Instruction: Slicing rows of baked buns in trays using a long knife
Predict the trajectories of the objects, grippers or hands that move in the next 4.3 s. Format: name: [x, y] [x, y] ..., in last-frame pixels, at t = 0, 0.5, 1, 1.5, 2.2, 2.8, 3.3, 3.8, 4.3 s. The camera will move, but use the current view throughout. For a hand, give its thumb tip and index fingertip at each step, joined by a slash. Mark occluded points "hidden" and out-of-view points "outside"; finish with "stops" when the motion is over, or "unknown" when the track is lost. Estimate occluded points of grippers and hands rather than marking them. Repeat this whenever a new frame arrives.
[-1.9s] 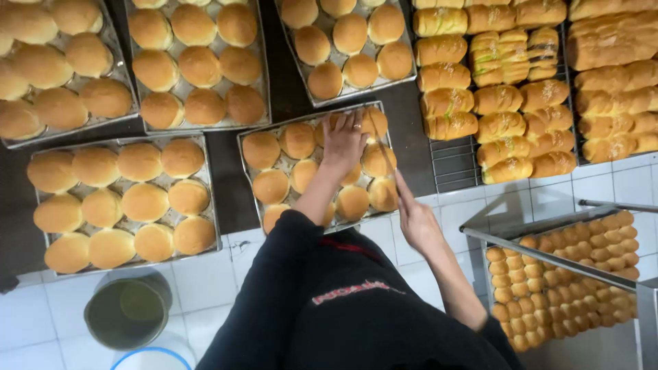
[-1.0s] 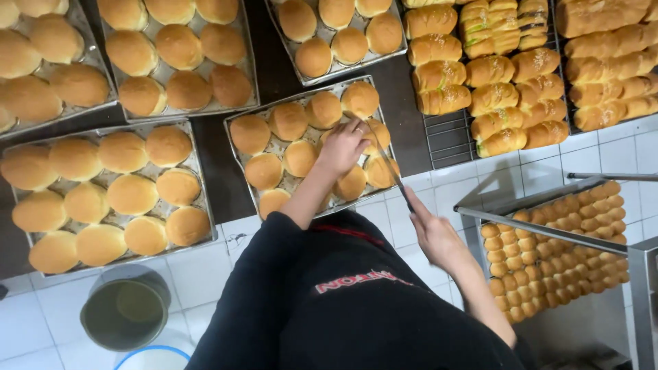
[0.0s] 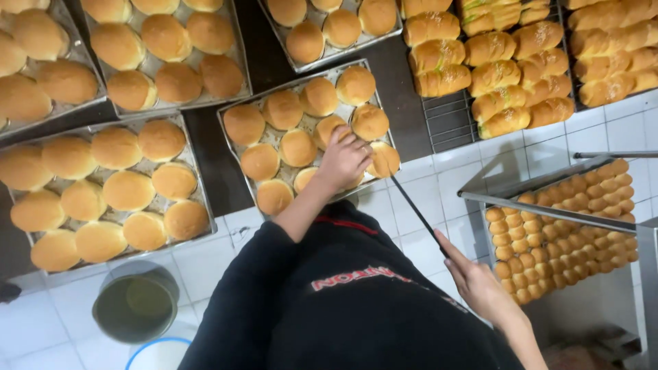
long knife with black handle: [414, 209] [416, 211] [363, 145] [366, 161] [345, 140] [337, 149] [330, 149] [350, 179] [361, 200]
left hand: [376, 160]/[369, 153] [370, 159]/[368, 148] [344, 190]/[341, 160] [344, 187]/[341, 159] [319, 116]/[306, 82] [316, 112]/[309, 89] [329, 136]/[327, 115] [320, 140]/[322, 132] [336, 181]/[337, 169]
right hand: [449, 265]/[435, 236] [441, 251]/[427, 224] [371, 175]/[362, 148] [375, 190]/[367, 162] [363, 186]/[353, 155] [355, 192]/[342, 161] [347, 191]/[333, 160] [378, 225]/[367, 190] [392, 257]/[385, 220]

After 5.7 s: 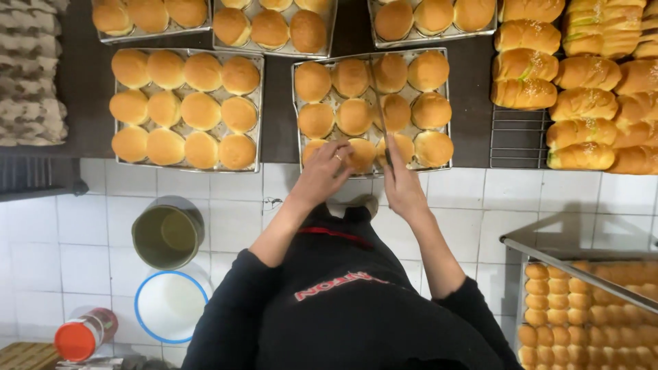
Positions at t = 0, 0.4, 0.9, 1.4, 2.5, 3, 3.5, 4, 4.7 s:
long knife with black handle: [381, 121] [376, 176] [356, 115] [344, 106] [344, 152] [352, 166] [353, 177] [358, 196] [321, 114]
left hand: [353, 172]/[353, 151] [348, 165]/[351, 145] [346, 95]/[341, 58] [348, 97]/[344, 69] [346, 124]/[341, 119] [347, 165]/[348, 149] [346, 157]/[345, 149] [342, 153]/[342, 147] [310, 171]/[310, 122]
right hand: [387, 168]/[387, 134] [379, 225]/[382, 196] [362, 172]/[365, 141] [345, 140]/[345, 110] [354, 208]/[355, 179] [362, 220]/[363, 190] [363, 233]/[364, 203] [369, 252]/[369, 217] [324, 153]/[328, 123]

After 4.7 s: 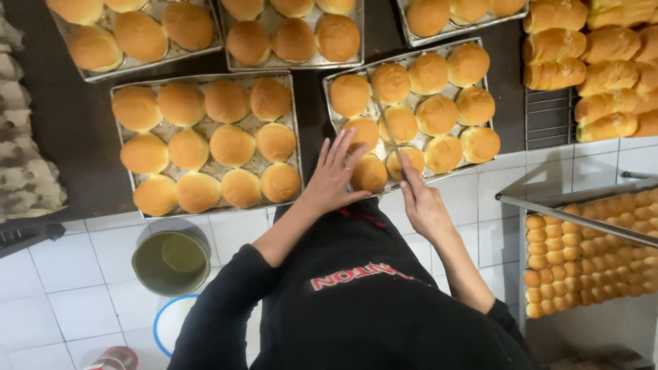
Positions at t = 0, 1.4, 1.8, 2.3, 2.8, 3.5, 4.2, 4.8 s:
long knife with black handle: [392, 142] [365, 144] [362, 161] [369, 173] [393, 209] [401, 223] outside outside
metal tray of round buns: [412, 116] [412, 116] [412, 116] [412, 116] [412, 116] [412, 116] [400, 121] [454, 134]
metal tray of round buns: [463, 14] [463, 14] [463, 14] [463, 14] [463, 14] [463, 14] [463, 14] outside
left hand: [371, 196]/[368, 146] [350, 111]/[341, 81] [344, 108]/[335, 82] [350, 139]/[350, 128] [361, 183]/[363, 169] [361, 175]/[361, 172] [371, 203]/[377, 201] [442, 186]/[426, 172]
right hand: [404, 184]/[399, 150] [376, 189]/[370, 158] [385, 217]/[372, 181] [388, 224]/[381, 186] [430, 276]/[410, 231] [427, 262]/[412, 229] [509, 30]/[509, 30] outside

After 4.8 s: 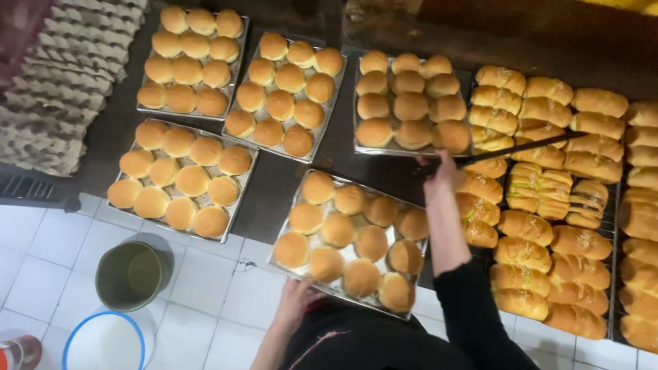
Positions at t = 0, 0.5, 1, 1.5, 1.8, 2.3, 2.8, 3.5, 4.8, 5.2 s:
long knife with black handle: [504, 151] [616, 232] [640, 346] [493, 338] [423, 287] [433, 226] [426, 213] [424, 226] [419, 282] [416, 299]
metal tray of round buns: [352, 239] [357, 223] [400, 116] [397, 92] stops
metal tray of round buns: [411, 105] [488, 146] [519, 225] [400, 235] [380, 214] stops
left hand: [316, 276]/[315, 261] [319, 253]/[319, 241] [372, 151]/[371, 145] [332, 181]/[355, 177] [345, 172]/[335, 158] [420, 188]/[424, 163] [418, 185]/[422, 164] [417, 181]/[421, 165] [404, 244]/[407, 234] [408, 265]/[411, 257]
right hand: [437, 149]/[444, 154] [536, 213]/[546, 222] [562, 323]/[573, 312] [417, 315]/[434, 304] [399, 306]/[402, 305] [427, 260]/[435, 234] [422, 246]/[424, 217] [431, 278]/[428, 253] [423, 345]/[423, 317] [418, 347]/[424, 312]

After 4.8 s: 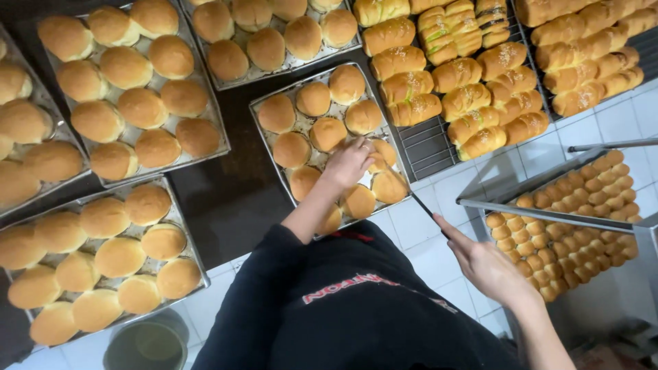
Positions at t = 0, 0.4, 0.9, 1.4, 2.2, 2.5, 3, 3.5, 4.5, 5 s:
long knife with black handle: [414, 196] [419, 210] [427, 234] [438, 205] [335, 150] [347, 170] [352, 184] [367, 220] [397, 249] [352, 192]
left hand: [372, 164]/[369, 153] [390, 182]/[388, 173] [386, 187]/[380, 192] [363, 170]/[355, 168] [312, 111]/[303, 99] [304, 106]/[300, 90] [326, 146]/[325, 132] [340, 182]/[340, 167] [351, 207]/[349, 201] [272, 166]/[268, 154]
right hand: [452, 247]/[436, 222] [445, 248]/[431, 215] [473, 293]/[455, 258] [472, 259]/[455, 224] [356, 187]/[343, 160] [369, 207]/[355, 179] [366, 220]/[354, 195] [397, 274]/[386, 246] [425, 287]/[410, 257] [387, 253]/[375, 218]

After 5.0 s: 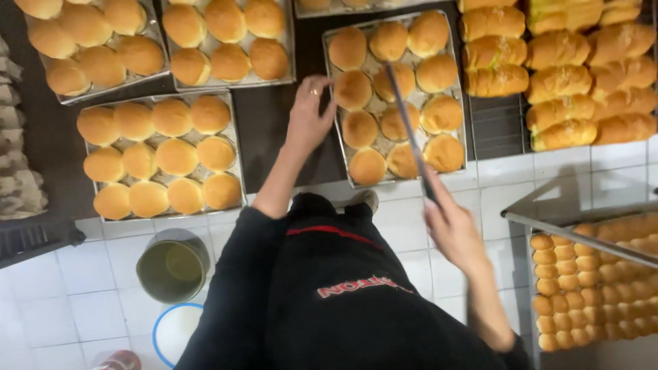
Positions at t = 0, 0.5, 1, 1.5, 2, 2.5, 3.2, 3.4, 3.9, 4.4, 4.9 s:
long knife with black handle: [410, 136] [347, 79] [339, 107] [342, 135] [355, 169] [361, 185] [378, 206] [384, 211] [433, 248] [279, 148] [298, 145]
metal tray of round buns: [159, 156] [159, 156] [159, 156] [159, 156] [159, 156] [159, 156] [159, 156] [159, 156] [159, 156] [178, 150] [242, 150]
left hand: [334, 95]/[334, 82] [341, 64]/[340, 39] [336, 58]/[340, 43] [343, 107]/[342, 93] [343, 139]/[346, 122] [352, 176]/[354, 157] [346, 168]/[346, 163] [346, 166]/[346, 164] [314, 171]/[311, 162] [67, 160]/[71, 166] [150, 166]/[160, 157]
right hand: [430, 207]/[427, 168] [354, 121]/[350, 92] [345, 152]/[344, 121] [348, 175]/[345, 144] [368, 233]/[368, 201] [367, 220]/[365, 192] [399, 264]/[394, 228] [399, 252]/[393, 217] [475, 292]/[457, 258] [290, 197]/[290, 186] [287, 179]/[292, 173]

